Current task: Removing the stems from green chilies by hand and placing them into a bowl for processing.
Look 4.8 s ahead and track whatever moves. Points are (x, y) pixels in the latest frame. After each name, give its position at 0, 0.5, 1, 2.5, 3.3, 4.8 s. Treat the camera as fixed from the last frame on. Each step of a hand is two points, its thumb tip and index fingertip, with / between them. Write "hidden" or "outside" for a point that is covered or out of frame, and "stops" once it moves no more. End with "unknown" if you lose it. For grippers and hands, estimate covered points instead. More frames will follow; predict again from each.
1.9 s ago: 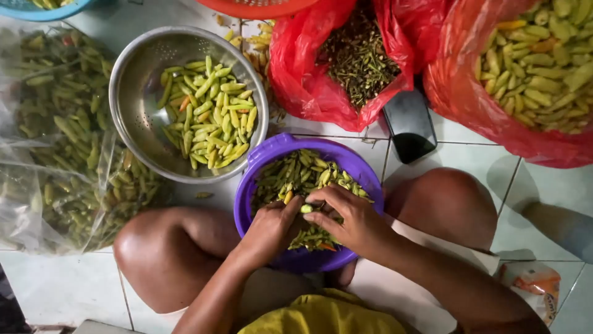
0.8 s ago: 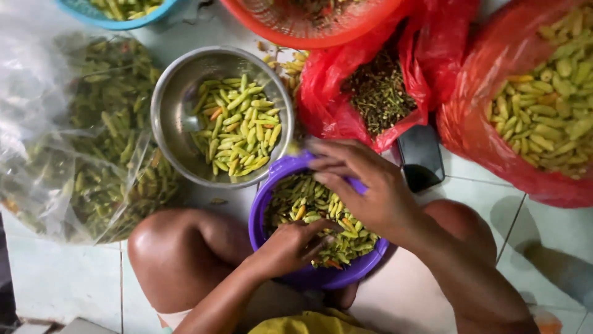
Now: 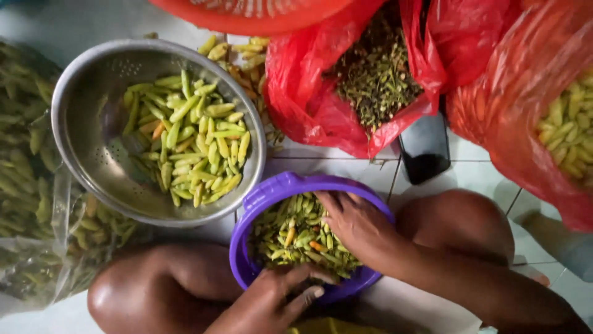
orange-red chili: hidden hidden hidden (351, 226) (345, 242) (339, 232)
yellow-green chili: hidden hidden hidden (377, 270) (374, 311) hidden
left hand: (316, 295)/(330, 285) (310, 285)/(320, 273) (304, 280)/(317, 268) (309, 291)/(317, 272) outside/(323, 304) (304, 286)/(302, 267)
right hand: (326, 221)/(316, 185) (322, 222)/(317, 187) (342, 234)/(321, 219) (363, 286)/(356, 256) (354, 319)/(351, 303) (352, 291)/(338, 263)

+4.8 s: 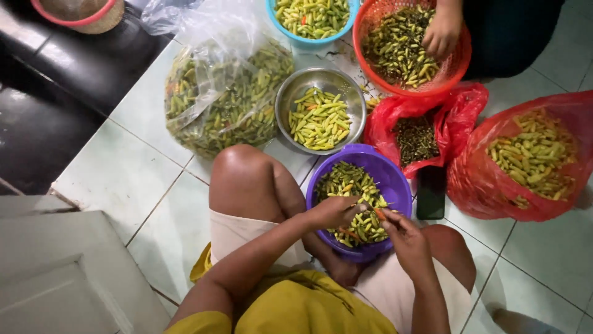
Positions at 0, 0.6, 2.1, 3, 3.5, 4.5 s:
orange-red chili: (380, 214) hidden hidden (369, 140) (323, 109) (323, 109)
left hand: (362, 209)/(357, 212) (362, 217)/(362, 212) (346, 204)/(348, 212) (347, 208)/(358, 215) (353, 219)/(353, 231) (357, 227)/(360, 233)
right hand: (385, 226)/(382, 211) (374, 219)/(375, 212) (442, 204)/(444, 206) (382, 184)/(389, 162) (361, 220)/(359, 214) (364, 231)/(365, 228)

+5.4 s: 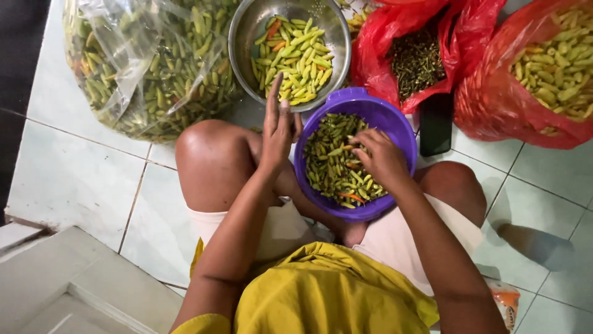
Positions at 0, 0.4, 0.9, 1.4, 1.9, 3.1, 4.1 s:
yellow-orange chili: hidden hidden hidden (325, 130) (319, 113) (302, 105) (302, 105)
left hand: (282, 103)/(278, 75) (359, 157)/(359, 141) (356, 149)/(355, 152) (336, 130)/(337, 129) (315, 112)/(319, 111) (347, 137)/(350, 129) (314, 110)/(313, 90)
right hand: (357, 153)/(353, 144) (366, 163)/(362, 156) (364, 161)/(367, 158) (388, 145)/(382, 129) (360, 178)/(362, 168) (360, 132)/(362, 128) (349, 156)/(349, 146)

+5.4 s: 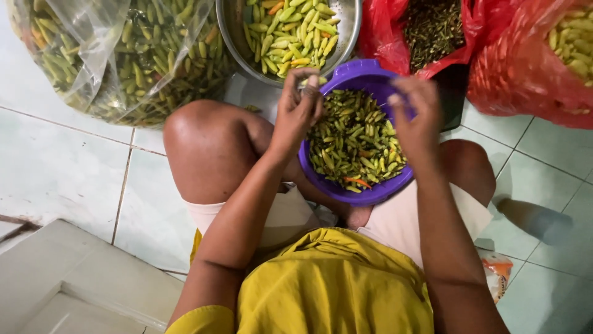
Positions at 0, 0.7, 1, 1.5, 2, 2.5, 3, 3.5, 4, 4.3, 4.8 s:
light green chili: hidden hidden hidden (368, 125) (350, 101) (339, 92) hidden hidden hidden hidden hidden
small green chili: hidden hidden hidden hidden hidden hidden (378, 138) (365, 141) hidden hidden hidden
left hand: (313, 81)/(320, 70) (360, 124)/(360, 109) (359, 119)/(359, 115) (357, 123)/(358, 119) (340, 104)/(344, 99) (327, 91)/(331, 94) (297, 70)/(302, 82) (361, 136)/(358, 124) (354, 121)/(349, 119) (355, 122)/(351, 124) (344, 110)/(343, 109)
right hand: (392, 97)/(394, 85) (377, 131)/(376, 123) (373, 127)/(374, 123) (378, 127)/(379, 126) (426, 90)/(449, 62) (355, 133)/(362, 113) (389, 134)/(401, 113) (363, 153)/(365, 129) (364, 125)/(365, 126) (370, 123)/(368, 128) (367, 127)/(365, 117)

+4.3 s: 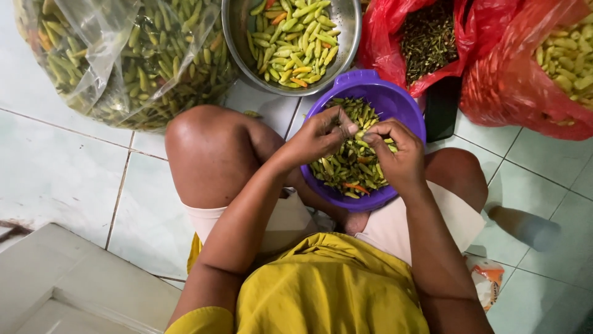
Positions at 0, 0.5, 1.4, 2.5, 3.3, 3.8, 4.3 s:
light green chili: (360, 135) hidden hidden hidden (378, 45) hidden hidden
left hand: (353, 130)/(349, 131) (343, 118)/(342, 117) (346, 115)/(340, 113) (347, 115)/(345, 115) (335, 108)/(348, 104) (336, 122)/(353, 115) (343, 126)/(339, 103)
right hand: (368, 130)/(366, 135) (364, 135)/(361, 125) (357, 143)/(359, 134) (417, 108)/(433, 82) (398, 60)/(396, 42) (361, 138)/(373, 127) (358, 146)/(358, 135)

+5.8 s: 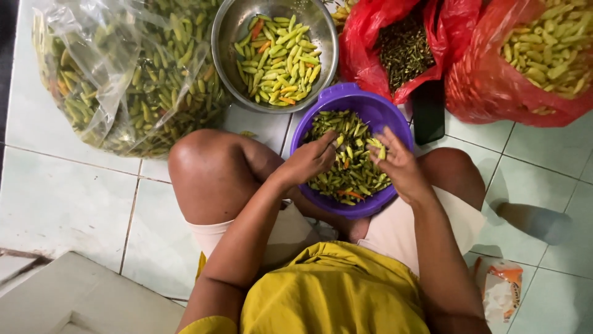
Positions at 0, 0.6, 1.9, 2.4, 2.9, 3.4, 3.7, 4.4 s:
long pale green chili: hidden (348, 155) hidden (337, 61) hidden hidden hidden hidden
left hand: (331, 146)/(334, 129) (334, 147)/(332, 129) (338, 144)/(339, 132) (310, 123)/(325, 107) (316, 131)/(329, 110) (331, 143)/(339, 126) stops
right hand: (375, 163)/(387, 128) (355, 158)/(354, 147) (351, 142)/(349, 133) (366, 107)/(363, 87) (359, 155)/(361, 135) (355, 140)/(358, 135) (343, 144)/(345, 142) (384, 159)/(369, 154)

